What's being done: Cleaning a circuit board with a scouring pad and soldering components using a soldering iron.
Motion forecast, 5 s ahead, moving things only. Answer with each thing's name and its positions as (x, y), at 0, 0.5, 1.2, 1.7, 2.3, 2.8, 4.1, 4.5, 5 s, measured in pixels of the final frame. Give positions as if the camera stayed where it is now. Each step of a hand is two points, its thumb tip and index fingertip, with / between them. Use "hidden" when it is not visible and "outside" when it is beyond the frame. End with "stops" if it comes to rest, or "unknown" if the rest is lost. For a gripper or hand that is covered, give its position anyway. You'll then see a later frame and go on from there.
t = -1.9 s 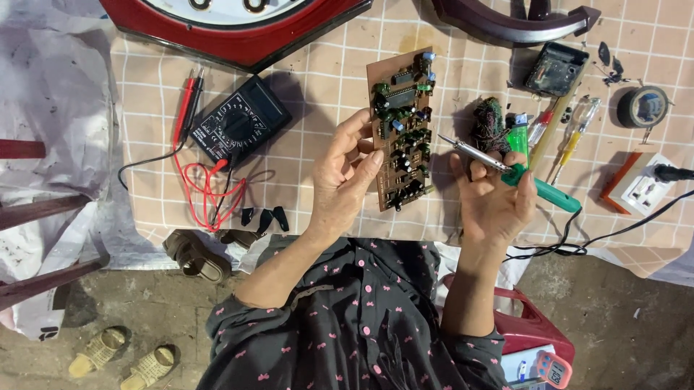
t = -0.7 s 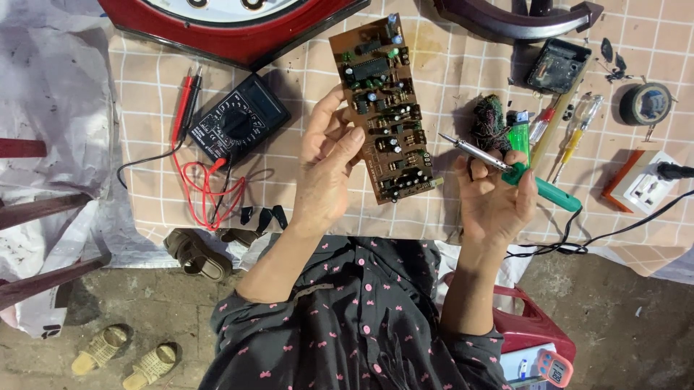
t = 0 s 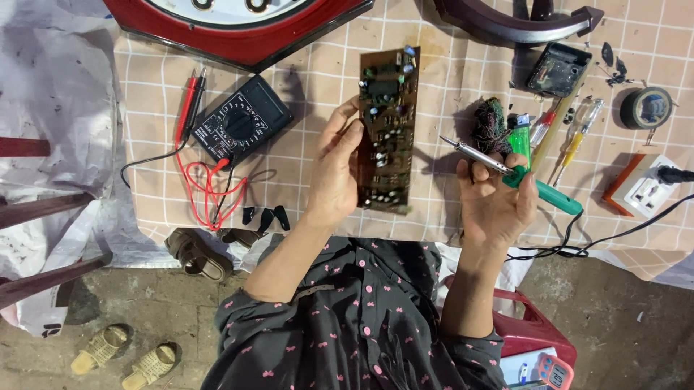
long brown circuit board: (387, 130) (364, 137) (377, 132) (384, 133) (388, 128) stops
green-handled soldering iron: (516, 177) (515, 176) (503, 162) (522, 151) (525, 142) (526, 158) (520, 153) stops
left hand: (360, 121)/(362, 98) (369, 129)/(411, 120) (352, 120)/(351, 100) (363, 125)/(357, 99) (421, 145)/(440, 122) (455, 168)/(515, 152) (440, 161)/(515, 146) (439, 159)/(516, 146) (446, 159)/(517, 147)
right hand: (534, 177)/(511, 165) (531, 175)/(511, 164) (517, 159)/(493, 145) (544, 152)/(514, 125) (544, 151)/(502, 136) (526, 182)/(506, 165) (644, 77)/(633, 74) (611, 87)/(610, 81) (618, 94)/(614, 89)

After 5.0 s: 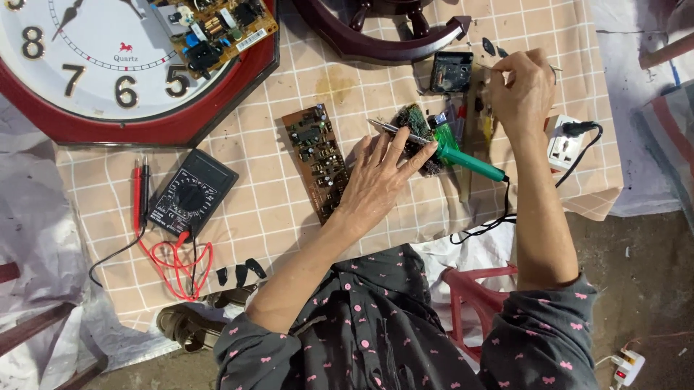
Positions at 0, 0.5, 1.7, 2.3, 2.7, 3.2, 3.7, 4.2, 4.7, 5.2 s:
green-handled soldering iron: (440, 149) (436, 150) (422, 169) stops
small round dark tin: (532, 82) (532, 82) (535, 79) (509, 33) (506, 39) stops
short red wire: (486, 67) (474, 107) (404, 167) (396, 161) (400, 164) (404, 165) (388, 127) (376, 122) (365, 118) (365, 118)
short white wire: hidden hidden hidden hidden hidden (528, 72) (455, 153) (441, 170) (409, 195) (388, 200)
left hand: (383, 170)/(431, 145) (394, 174)/(426, 146) (393, 156)/(388, 167) (386, 152)/(380, 161) (388, 154)/(385, 163) (395, 158)/(390, 166) (384, 129)/(376, 141) (392, 116)/(390, 110) (400, 190)/(396, 192) (366, 200)/(366, 207)
right hand: (504, 76)/(499, 73) (478, 113)/(475, 110) (515, 97)/(552, 53) (502, 44)/(512, 19) (540, 66)/(549, 59) (529, 71)/(531, 62) (453, 158)/(454, 150) (442, 190)/(438, 185) (423, 199)/(416, 198) (408, 199)/(410, 195)

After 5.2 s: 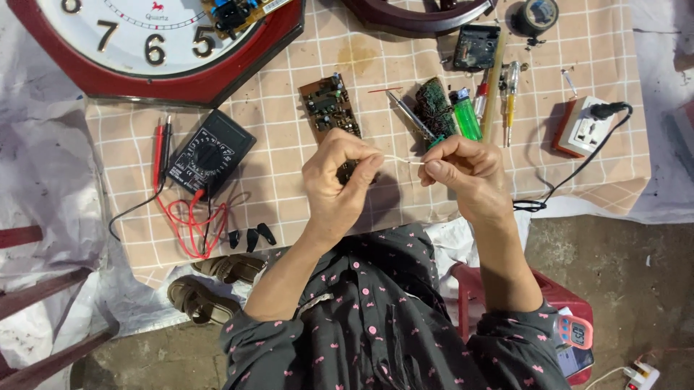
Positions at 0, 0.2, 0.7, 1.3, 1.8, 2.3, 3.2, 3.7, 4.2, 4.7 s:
short white wire: (403, 160) (402, 168) (409, 175) (392, 206) (379, 203) (335, 187) (340, 185) (369, 207) (377, 201) (377, 191)
bent piece of silver solder wire: (568, 81) (568, 81) (568, 81) (568, 81) (568, 81) (511, 76) (413, 66) stops
left hand: (382, 153)/(381, 160) (373, 159)/(375, 168) (383, 175)/(376, 183) (369, 199)/(370, 213) (382, 207)/(393, 202) (350, 192)/(357, 187) (351, 192)/(353, 170) (375, 213)/(379, 203) (355, 211)/(350, 192) (342, 203)/(343, 191)
right hand: (423, 164)/(426, 161) (424, 170)/(426, 165) (438, 168)/(435, 170) (413, 200)/(409, 207) (393, 207)/(395, 215) (586, 76)/(589, 86) (425, 66)/(418, 63) (372, 201)/(372, 196) (400, 190)/(405, 188) (401, 175)/(402, 172)

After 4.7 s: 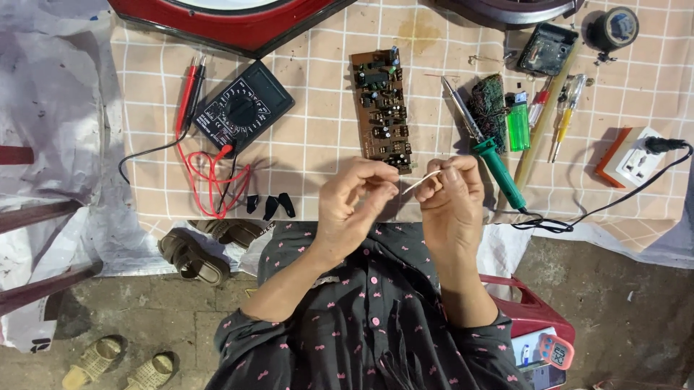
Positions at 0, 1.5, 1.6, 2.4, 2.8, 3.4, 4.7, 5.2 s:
short white wire: (421, 181) (412, 189) (403, 188) (389, 182) (375, 180) (360, 181) (383, 191) (383, 175)
left hand: (390, 187)/(394, 175) (389, 188)/(389, 191) (380, 185)/(380, 188) (395, 183)/(393, 178) (380, 182)/(380, 177) (360, 176)/(359, 177) (378, 181)/(377, 190) (378, 177)/(376, 177)
right hand: (452, 169)/(452, 166) (438, 192)/(438, 192) (429, 196)/(429, 197) (418, 189)/(417, 190) (401, 185)/(404, 183) (385, 187)/(386, 192) (398, 193)/(399, 196) (398, 179)/(400, 181)

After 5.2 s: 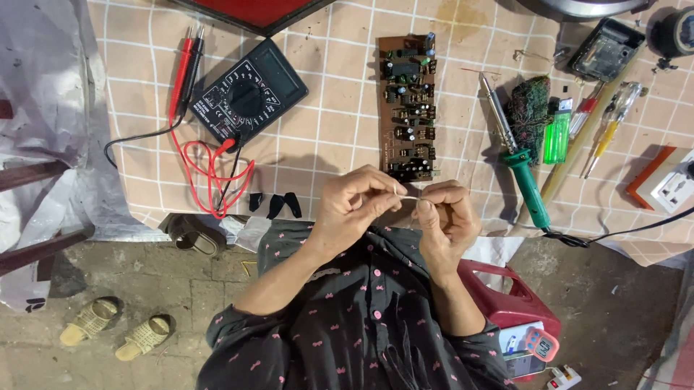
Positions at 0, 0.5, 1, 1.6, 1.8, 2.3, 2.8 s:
short white wire: (406, 196) (386, 159) (392, 150) (388, 141) (390, 137) (400, 124) (396, 118)
left hand: (401, 200)/(399, 200) (378, 157)/(376, 156) (383, 150)/(381, 150) (376, 143)/(375, 147) (377, 140)/(375, 144) (385, 124)/(388, 131) (381, 121)/(379, 124)
right hand: (422, 201)/(423, 201) (514, 214)/(516, 210) (462, 186)/(467, 177) (424, 172)/(432, 153) stops

